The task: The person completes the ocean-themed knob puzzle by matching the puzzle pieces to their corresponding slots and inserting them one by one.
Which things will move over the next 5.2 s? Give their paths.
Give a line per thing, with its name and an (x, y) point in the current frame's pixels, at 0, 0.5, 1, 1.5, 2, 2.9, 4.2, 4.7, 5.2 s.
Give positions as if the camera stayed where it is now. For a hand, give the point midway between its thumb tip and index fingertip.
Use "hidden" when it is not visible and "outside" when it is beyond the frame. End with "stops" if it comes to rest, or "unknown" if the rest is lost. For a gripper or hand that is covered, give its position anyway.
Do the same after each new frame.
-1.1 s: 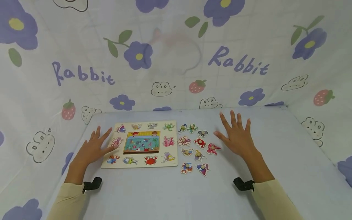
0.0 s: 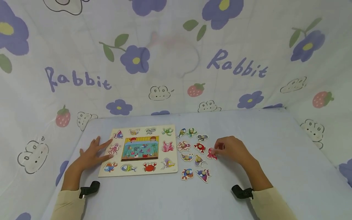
pink coral puzzle piece: (213, 153) (213, 153) (213, 152) (214, 151) (212, 148) (194, 143) (167, 146) stops
right hand: (213, 147) (213, 149) (214, 148) (214, 148) (212, 145) (194, 141) (171, 143) stops

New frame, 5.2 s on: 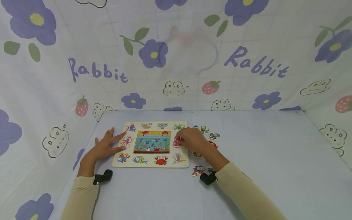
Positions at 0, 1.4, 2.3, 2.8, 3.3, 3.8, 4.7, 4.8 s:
right hand: (180, 139) (190, 137) (208, 149) (210, 153) (210, 154) (210, 155) (213, 154) (213, 153)

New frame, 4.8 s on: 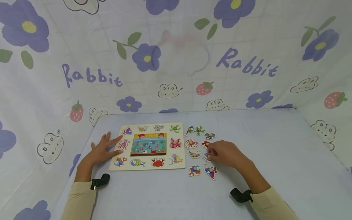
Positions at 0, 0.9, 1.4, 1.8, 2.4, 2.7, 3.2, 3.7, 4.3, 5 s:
pale striped angelfish puzzle piece: (208, 157) (207, 157) (206, 156) (203, 154) (191, 156) (184, 158) (175, 160) stops
right hand: (209, 153) (208, 153) (207, 151) (205, 151) (194, 153) (188, 154) (180, 156) (178, 155) stops

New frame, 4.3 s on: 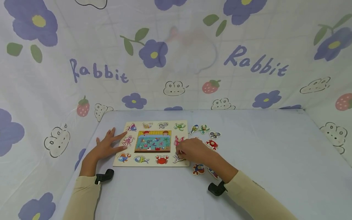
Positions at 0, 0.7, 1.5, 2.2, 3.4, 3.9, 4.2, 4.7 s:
purple triangular fish puzzle piece: (213, 174) (213, 174) (213, 174) (213, 174) (215, 171) (216, 167) stops
right hand: (181, 153) (182, 154) (183, 153) (203, 157) (214, 165) (216, 161) stops

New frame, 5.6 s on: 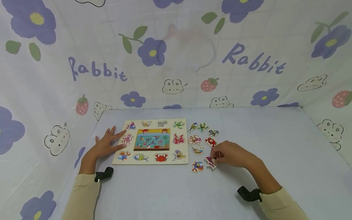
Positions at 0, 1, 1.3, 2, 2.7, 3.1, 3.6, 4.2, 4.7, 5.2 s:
purple triangular fish puzzle piece: (212, 161) (201, 152) (195, 150) (171, 145) (153, 136) (146, 133) (141, 130) (133, 126) stops
right hand: (213, 157) (204, 151) (198, 150) (177, 143) (159, 135) (153, 132) (147, 129) (140, 125) (137, 124) (137, 124)

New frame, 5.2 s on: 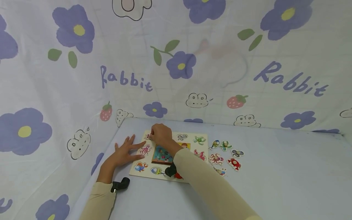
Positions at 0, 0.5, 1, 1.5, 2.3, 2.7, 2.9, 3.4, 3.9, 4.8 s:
right hand: (156, 134) (155, 135) (158, 133) (171, 133) (196, 144) (209, 147) (213, 147) (217, 151) (217, 154) (216, 154)

